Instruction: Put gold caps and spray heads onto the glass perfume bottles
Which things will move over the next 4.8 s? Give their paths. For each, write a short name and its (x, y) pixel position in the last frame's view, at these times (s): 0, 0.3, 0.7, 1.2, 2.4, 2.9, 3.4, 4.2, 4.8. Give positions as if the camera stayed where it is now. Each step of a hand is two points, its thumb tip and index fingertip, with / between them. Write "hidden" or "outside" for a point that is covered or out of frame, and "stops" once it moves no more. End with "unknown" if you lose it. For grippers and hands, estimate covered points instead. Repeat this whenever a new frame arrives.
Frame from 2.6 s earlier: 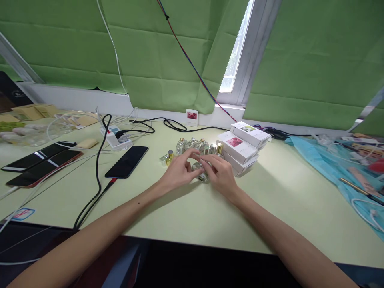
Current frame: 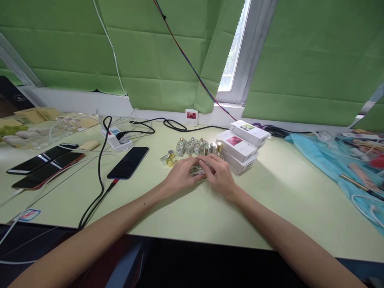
left hand: (203, 173)/(201, 168) (204, 174)/(199, 170) (203, 174)/(199, 172) (204, 174)/(199, 172) (204, 173)/(201, 171) (205, 173)/(201, 169) (206, 175)/(202, 167) (171, 146)/(171, 146) (171, 154)/(166, 155)
right hand: (203, 162)/(195, 159) (202, 162)/(196, 162) (200, 161)/(198, 163) (199, 160)/(202, 165) (198, 162)/(201, 161) (200, 163)/(203, 158) (211, 156)/(210, 159) (213, 155)/(222, 169) (211, 157)/(222, 169)

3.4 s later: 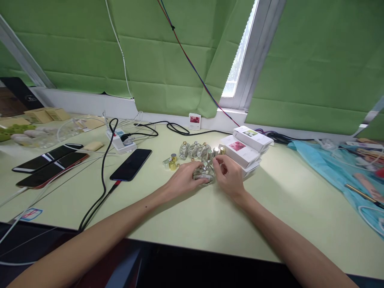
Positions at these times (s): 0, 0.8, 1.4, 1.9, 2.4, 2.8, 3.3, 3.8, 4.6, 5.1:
small gold spray head: (167, 162) hidden hidden hidden (177, 161) (179, 161) (179, 163) (177, 159) (190, 158) (195, 160)
gold collar cap: (173, 166) (173, 166) (173, 166) (176, 166) (182, 166) (187, 165) (188, 166) (188, 166) hidden hidden
left hand: (209, 180)/(204, 171) (175, 149)/(174, 149) (174, 157)/(169, 158) (174, 158)/(172, 160) (179, 159)/(178, 161) (190, 167)/(185, 165) (183, 170)/(183, 168) (182, 161)/(180, 161) (195, 153)/(196, 156) (199, 153)/(193, 157)
right hand: (215, 161)/(213, 164) (216, 160)/(225, 174) (214, 161)/(225, 174) (213, 162)/(224, 175) (212, 163)/(223, 176) (212, 164)/(223, 176) (211, 164)/(222, 177) (211, 164)/(222, 177) (211, 163)/(222, 177) (212, 163)/(214, 172)

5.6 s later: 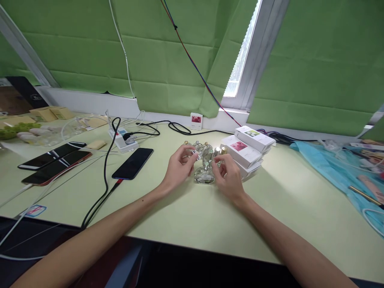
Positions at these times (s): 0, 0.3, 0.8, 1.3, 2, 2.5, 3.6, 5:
small gold spray head: (196, 154) (198, 155) (204, 158) (207, 162) stops
left hand: (200, 153)/(196, 151) (201, 158)/(198, 151) (206, 163)/(207, 157) (208, 166)/(210, 160) stops
right hand: (214, 163)/(214, 163) (212, 164)/(213, 164) (213, 165)/(212, 164) (213, 165)/(212, 164) (212, 166)/(210, 166) (211, 168)/(209, 166) (209, 171)/(206, 165) (208, 171)/(207, 170)

